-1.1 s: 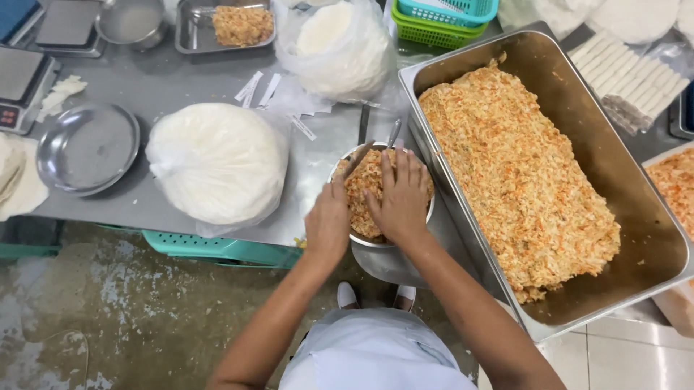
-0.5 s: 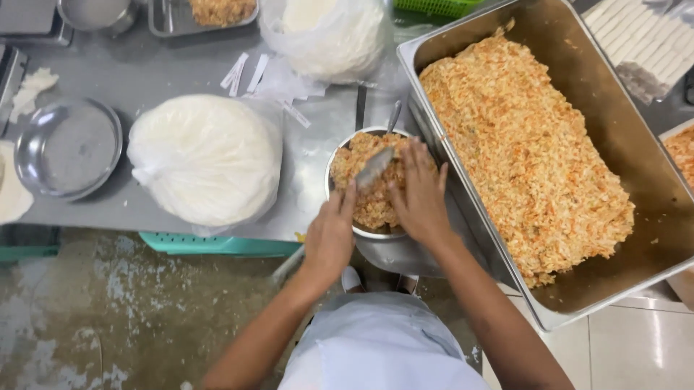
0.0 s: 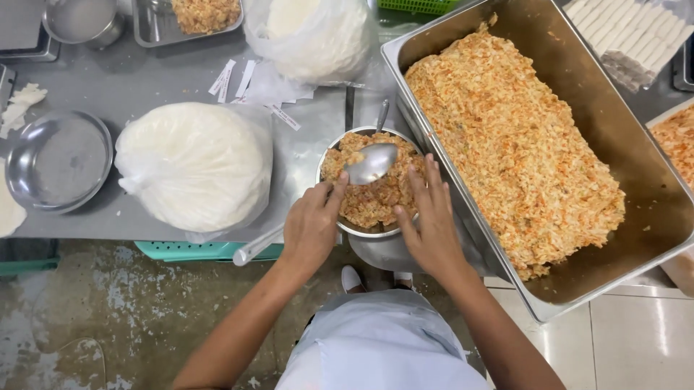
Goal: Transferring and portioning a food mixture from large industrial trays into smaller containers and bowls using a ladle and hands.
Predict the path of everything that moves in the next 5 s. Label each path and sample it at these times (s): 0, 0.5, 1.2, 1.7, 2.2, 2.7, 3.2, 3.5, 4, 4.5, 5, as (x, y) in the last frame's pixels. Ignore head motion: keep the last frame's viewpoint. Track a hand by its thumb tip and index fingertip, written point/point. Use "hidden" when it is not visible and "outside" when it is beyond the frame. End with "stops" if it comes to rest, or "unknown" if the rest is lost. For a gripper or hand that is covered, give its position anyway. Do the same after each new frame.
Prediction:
large metal serving spoon: (320, 204) (320, 219) (310, 209) (312, 212) (440, 181) (625, 172) (658, 169) (664, 173) (664, 173) (664, 173) hidden
round steel bowl of filling: (372, 182) (372, 182) (372, 182) (372, 182) (372, 182) (372, 182) (372, 182) (372, 182) (372, 182) (377, 186) (382, 210)
left hand: (328, 205)/(343, 177) (356, 210)/(369, 191) (325, 218)/(330, 197) (328, 207)/(331, 196) (477, 187)/(488, 167) outside outside (673, 150)/outside (330, 185)/(336, 171) (335, 133)/(342, 128) (338, 169)/(347, 167)
right hand: (399, 206)/(409, 164) (407, 196)/(374, 168) (397, 202)/(401, 161) (403, 215)/(402, 178) (586, 264)/(607, 226) (639, 312)/(649, 284) outside outside (516, 329)/(479, 295) (397, 243)/(398, 236) (414, 253)/(417, 251)

